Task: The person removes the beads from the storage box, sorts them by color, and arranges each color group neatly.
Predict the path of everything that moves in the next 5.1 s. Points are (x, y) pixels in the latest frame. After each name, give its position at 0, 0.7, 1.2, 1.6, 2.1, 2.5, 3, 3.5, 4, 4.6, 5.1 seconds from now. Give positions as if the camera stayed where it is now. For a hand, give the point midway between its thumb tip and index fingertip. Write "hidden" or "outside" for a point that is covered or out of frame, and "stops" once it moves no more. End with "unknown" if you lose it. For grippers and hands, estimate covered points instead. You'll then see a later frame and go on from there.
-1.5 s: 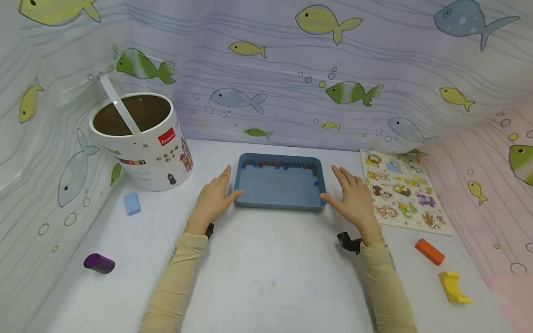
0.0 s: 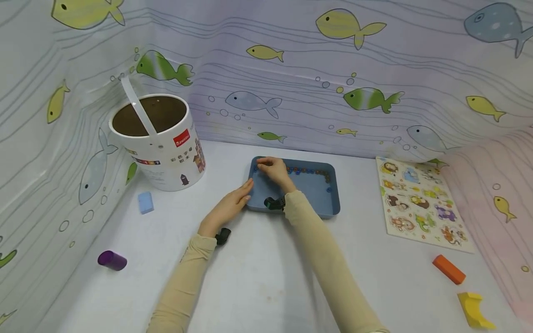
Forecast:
blue glass bead: (255, 170) (254, 171) (255, 172) (256, 179) (244, 222) stops
right hand: (252, 164) (249, 172) (250, 170) (251, 179) (239, 223) (236, 226) (242, 211) (264, 164) (259, 166) (262, 173) (264, 171)

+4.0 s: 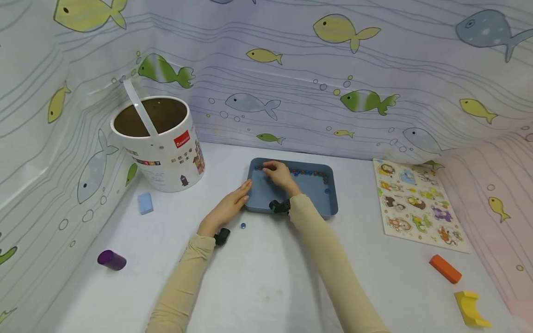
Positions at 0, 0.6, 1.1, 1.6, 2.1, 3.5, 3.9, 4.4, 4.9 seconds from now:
blue glass bead: (264, 169) (266, 171) (268, 171) (254, 210) (248, 226) (253, 227) stops
right hand: (258, 167) (261, 174) (263, 172) (251, 213) (242, 228) (263, 162) (260, 165) (253, 168) (256, 168)

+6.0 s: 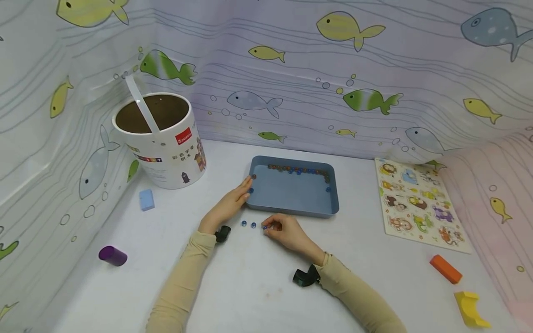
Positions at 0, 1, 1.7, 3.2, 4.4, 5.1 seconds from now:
blue glass bead: (251, 191) (251, 191) (252, 191) (276, 219) (279, 231) (279, 231)
right hand: (258, 230) (262, 177) (248, 192) (272, 221) (274, 187) (254, 169)

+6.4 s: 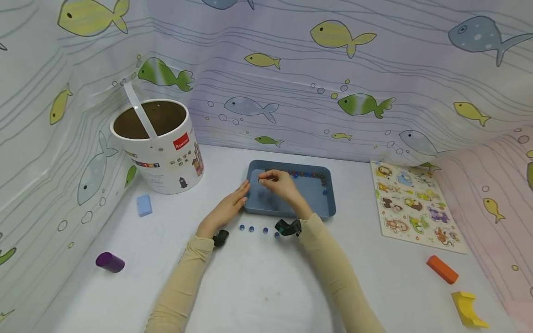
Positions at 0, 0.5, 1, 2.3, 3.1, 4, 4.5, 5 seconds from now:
amber glass bead: (259, 179) (243, 221) (236, 248) stops
blue glass bead: hidden hidden hidden (295, 173) (293, 177) (291, 203) (287, 231) (288, 235)
right hand: (254, 180) (238, 224) (230, 250) (292, 165) (288, 177) (286, 206) (283, 233) (284, 229)

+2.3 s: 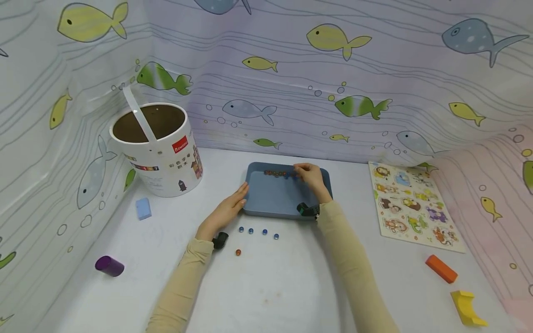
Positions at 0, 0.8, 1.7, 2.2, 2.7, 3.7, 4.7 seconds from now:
blue glass bead: (294, 175) (292, 178) (289, 204) (287, 232) stops
right hand: (290, 167) (287, 179) (285, 207) (282, 234) (283, 230) (283, 166) (278, 177)

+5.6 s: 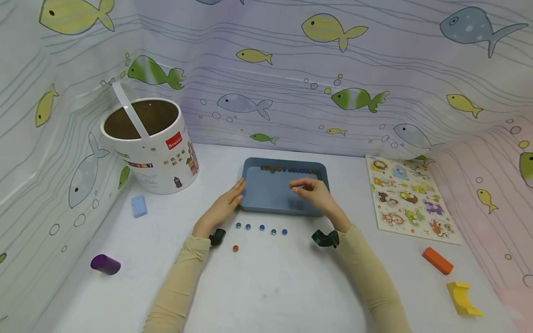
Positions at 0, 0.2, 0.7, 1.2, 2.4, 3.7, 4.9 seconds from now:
blue glass bead: (291, 187) (291, 202) (294, 225) (293, 233) stops
right hand: (287, 188) (287, 203) (289, 227) (285, 234) (290, 160) (279, 171) (282, 173)

